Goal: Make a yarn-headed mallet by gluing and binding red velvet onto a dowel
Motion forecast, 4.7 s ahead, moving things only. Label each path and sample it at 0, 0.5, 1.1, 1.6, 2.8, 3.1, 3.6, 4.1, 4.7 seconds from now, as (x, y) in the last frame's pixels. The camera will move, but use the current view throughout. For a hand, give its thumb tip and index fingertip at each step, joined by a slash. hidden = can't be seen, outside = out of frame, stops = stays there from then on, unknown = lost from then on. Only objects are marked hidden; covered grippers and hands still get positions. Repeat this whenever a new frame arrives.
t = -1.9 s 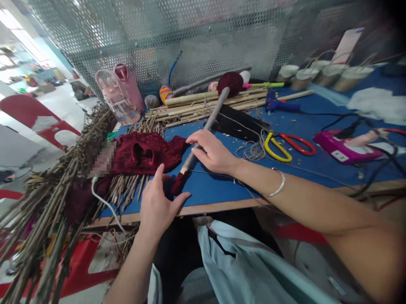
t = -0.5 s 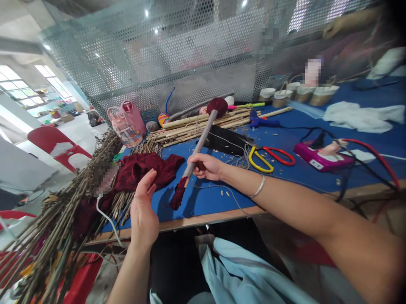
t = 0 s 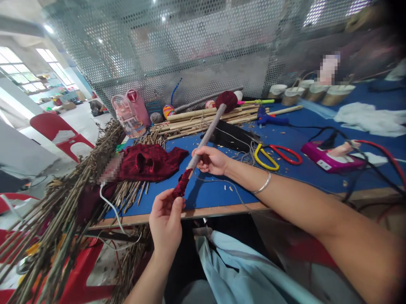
gray-wrapped mallet with dark red yarn head: (206, 139) (206, 141) (209, 142) (209, 141) (207, 139) (204, 140) (206, 148) (229, 144) (234, 158)
left hand: (181, 197)/(173, 191) (182, 192)/(173, 190) (168, 182)/(174, 181) (186, 183)/(185, 191) (183, 196)/(175, 184) (171, 193)/(167, 188) (173, 187)/(175, 183) (226, 223)/(224, 203) (186, 194)/(187, 186)
right hand: (195, 153)/(196, 157) (191, 157)/(199, 158) (198, 160)/(196, 158) (198, 161)/(198, 160) (196, 160)/(201, 160) (194, 162)/(201, 162) (174, 141)/(177, 141) unknown

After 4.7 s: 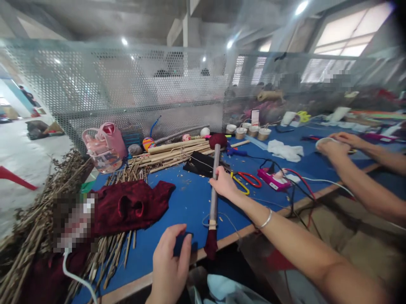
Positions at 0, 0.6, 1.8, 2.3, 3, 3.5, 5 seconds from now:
gray-wrapped mallet with dark red yarn head: (214, 186) (178, 182) (179, 183) (187, 176) (186, 174) (189, 177) (195, 179)
dark red velvet cloth: (130, 205) (130, 205) (130, 205) (130, 205) (130, 205) (130, 205) (141, 203)
thin wooden stick: hidden hidden (163, 136) (186, 181) (209, 173) (204, 176) (204, 168)
left hand: (186, 238)/(185, 228) (179, 239)/(183, 231) (172, 233)/(171, 222) (186, 210)/(187, 213) (187, 224)/(184, 224) (191, 227)/(187, 222) (150, 220)/(128, 216)
right hand: (212, 180)/(215, 175) (169, 170)/(173, 168) (161, 126)/(160, 128) (176, 196)/(173, 197) (196, 175)/(194, 182) (199, 185)/(198, 190) (203, 183)/(202, 181)

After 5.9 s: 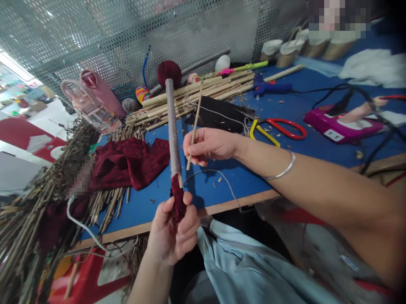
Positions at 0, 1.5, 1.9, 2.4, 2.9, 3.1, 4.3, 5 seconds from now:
thin wooden stick: (195, 125) (196, 134) (199, 122) (199, 118) (196, 114) (194, 108) (124, 148) (165, 118)
left hand: (176, 198)/(187, 204) (164, 187)/(188, 194) (161, 181)/(196, 187) (160, 172)/(185, 180) (142, 221)/(141, 181) (52, 246)/(130, 181) (47, 269)/(112, 170) (141, 172)/(141, 166)
right hand: (189, 151)/(190, 154) (174, 178)/(176, 178) (182, 135)/(184, 139) (184, 133)/(187, 139) (185, 132)/(190, 139) (185, 133)/(188, 140) (91, 210)/(113, 217) (159, 136)/(162, 146)

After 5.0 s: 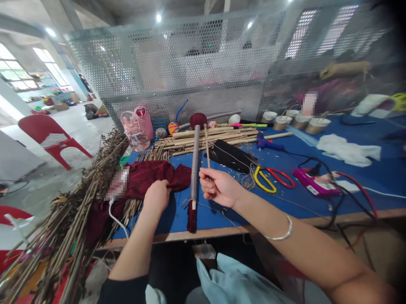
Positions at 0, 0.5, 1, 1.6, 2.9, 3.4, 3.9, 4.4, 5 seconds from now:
dark red velvet cloth: (152, 177) (149, 165) (142, 175) (156, 174) stops
thin wooden stick: (208, 159) (169, 170) hidden hidden hidden hidden hidden hidden hidden
gray string: (222, 215) (222, 215) (222, 215) (222, 215) (214, 210) (203, 194) (203, 178) (204, 174) (225, 190)
left hand: (171, 189)/(171, 184) (135, 154)/(138, 151) (169, 168)/(167, 165) (183, 201)/(176, 204) (190, 201)/(201, 205) (194, 188)/(192, 182) (202, 167)/(201, 179) (183, 167)/(181, 168) (193, 197)/(198, 197)
right hand: (201, 168)/(204, 176) (164, 179)/(164, 185) (148, 200)/(153, 200) (209, 211)/(204, 201) (203, 201)/(187, 193) (200, 177)/(196, 184) (201, 177)/(195, 180) (199, 178)/(195, 186) (239, 186)/(245, 199)

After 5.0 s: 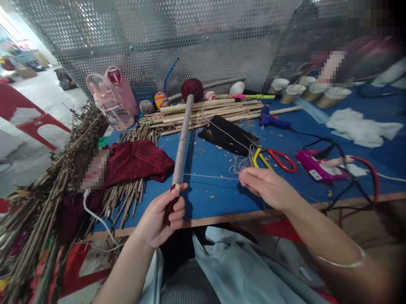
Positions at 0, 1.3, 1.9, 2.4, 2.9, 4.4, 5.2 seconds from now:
gray-wrapped mallet with dark red yarn head: (182, 143) (188, 145) (190, 146) (195, 142) (199, 143) (183, 143) (184, 141)
gray string: (219, 177) (216, 202) (216, 202) (179, 168) hidden (183, 191) (188, 188)
left hand: (180, 190)/(187, 187) (187, 193)/(190, 192) (185, 202)/(189, 197) (172, 162)/(170, 152) unknown
right hand: (236, 174)/(242, 188) (190, 137)/(186, 145) (186, 150)/(190, 155) (198, 137)/(190, 146) (201, 135)/(194, 141) (183, 195)/(184, 202) (191, 189)/(209, 189)

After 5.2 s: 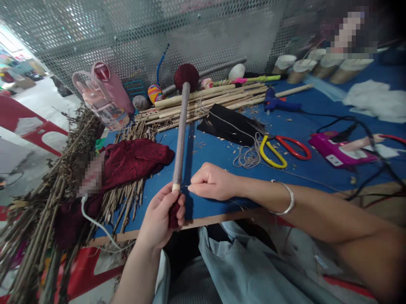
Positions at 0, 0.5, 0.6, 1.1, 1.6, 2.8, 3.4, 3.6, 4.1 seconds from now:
gray-wrapped mallet with dark red yarn head: (181, 136) (185, 146) (185, 150) (174, 156) (173, 156) (190, 151) (205, 147) (214, 140) (187, 111)
gray string: (188, 187) (216, 202) (222, 210) (204, 203) (199, 206) (201, 204) (195, 202) (192, 189) (178, 168)
left hand: (181, 189)/(180, 189) (191, 195)/(200, 199) (196, 205)/(205, 208) (186, 212)/(192, 202) (181, 211)/(187, 202) (189, 209)/(192, 203) (194, 209)/(185, 189) (187, 198)/(178, 179) (173, 173)/(169, 164)
right hand: (191, 188)/(211, 187) (218, 205)/(245, 209) (225, 212)/(253, 217) (207, 202)/(231, 210) (201, 204)/(225, 214) (204, 206)/(227, 214) (198, 205)/(219, 212) (191, 195)/(208, 202) (179, 171)/(198, 175)

